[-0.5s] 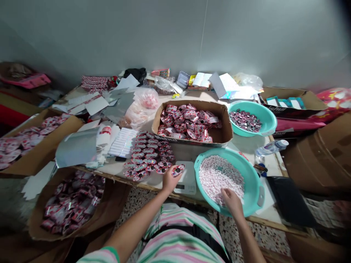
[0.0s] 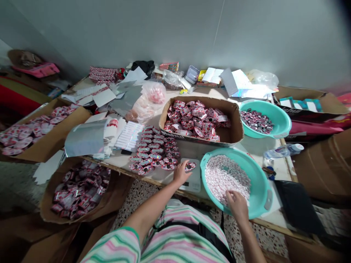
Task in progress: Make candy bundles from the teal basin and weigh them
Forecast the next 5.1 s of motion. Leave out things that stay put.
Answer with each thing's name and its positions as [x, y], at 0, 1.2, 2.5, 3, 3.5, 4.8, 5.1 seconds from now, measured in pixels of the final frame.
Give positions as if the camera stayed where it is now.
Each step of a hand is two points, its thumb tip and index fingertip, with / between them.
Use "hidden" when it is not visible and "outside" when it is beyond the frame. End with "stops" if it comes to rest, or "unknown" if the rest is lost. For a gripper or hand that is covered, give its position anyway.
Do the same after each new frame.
pink printed candy pouch: [190, 167] [189, 167] [171, 164] [173, 166] [176, 166] [184, 166] [186, 163]
left hand: [190, 173]/[190, 162] [179, 181]/[179, 176] [171, 170]/[170, 162] [173, 172]/[172, 164] [176, 172]/[175, 164] [183, 171]/[183, 164] [186, 169]/[184, 162]
right hand: [227, 192]/[227, 194] [220, 194]/[219, 190] [191, 196]/[193, 189] [192, 196]/[197, 190] [191, 194]/[195, 188] [204, 199]/[202, 193] [214, 206]/[210, 200]

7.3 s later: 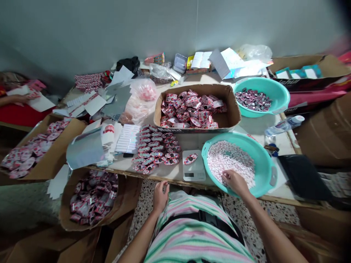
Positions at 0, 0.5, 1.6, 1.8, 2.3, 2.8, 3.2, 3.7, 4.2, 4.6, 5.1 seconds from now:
left hand: [168, 186]/[168, 183] [167, 188]/[168, 185] [157, 196]/[157, 193] [158, 193]/[158, 190] [164, 188]/[165, 186] [164, 192]/[165, 189] [160, 200]/[161, 198] [159, 198]/[160, 196] [163, 193]/[164, 191] stops
right hand: [223, 175]/[223, 176] [229, 172]/[228, 173] [196, 157]/[196, 153] [208, 157]/[211, 153] [232, 170]/[232, 166] [210, 164]/[207, 161] [196, 159]/[194, 158] [199, 158]/[200, 155] [218, 165]/[218, 165] [214, 170]/[215, 170] [213, 168]/[213, 170]

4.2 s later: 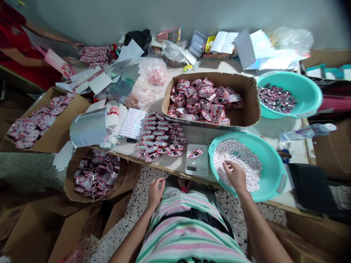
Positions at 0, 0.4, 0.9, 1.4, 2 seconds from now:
left hand: [164, 182]/[164, 181] [165, 183]/[166, 181] [164, 183]/[165, 181] [168, 174]/[170, 173] [196, 162]/[198, 156]
right hand: [224, 164]/[224, 163] [218, 167]/[220, 167] [217, 166]/[217, 167] [217, 165]/[217, 167] [221, 179]/[221, 175]

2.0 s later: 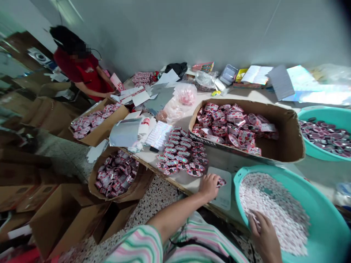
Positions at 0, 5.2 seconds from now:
left hand: [218, 188]/[222, 181] [267, 215]/[278, 207]
right hand: [248, 218]/[248, 213] [317, 211]/[308, 209]

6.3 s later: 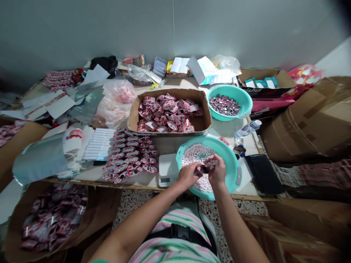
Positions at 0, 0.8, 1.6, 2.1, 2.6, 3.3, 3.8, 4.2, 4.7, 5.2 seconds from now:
pink printed candy pouch: [202, 169] [202, 170] [200, 171] [189, 170] [186, 175] [194, 176] [192, 177] [170, 182] [141, 192] [167, 166]
left hand: [201, 176]/[203, 165] [203, 177]/[204, 166] [199, 177]/[197, 167] [189, 177]/[188, 166] [187, 182]/[186, 171] [196, 184]/[195, 172] [196, 184]/[195, 173] [173, 188]/[168, 178] [144, 196]/[141, 189] [166, 171]/[166, 165]
right hand: [216, 155]/[213, 158] [217, 155]/[210, 161] [230, 156]/[224, 165] [218, 163]/[217, 164] [209, 158]/[209, 162] [208, 160]/[200, 168] [204, 158]/[198, 164] [220, 157]/[212, 161] [206, 176]/[205, 181] [201, 182]/[203, 189]

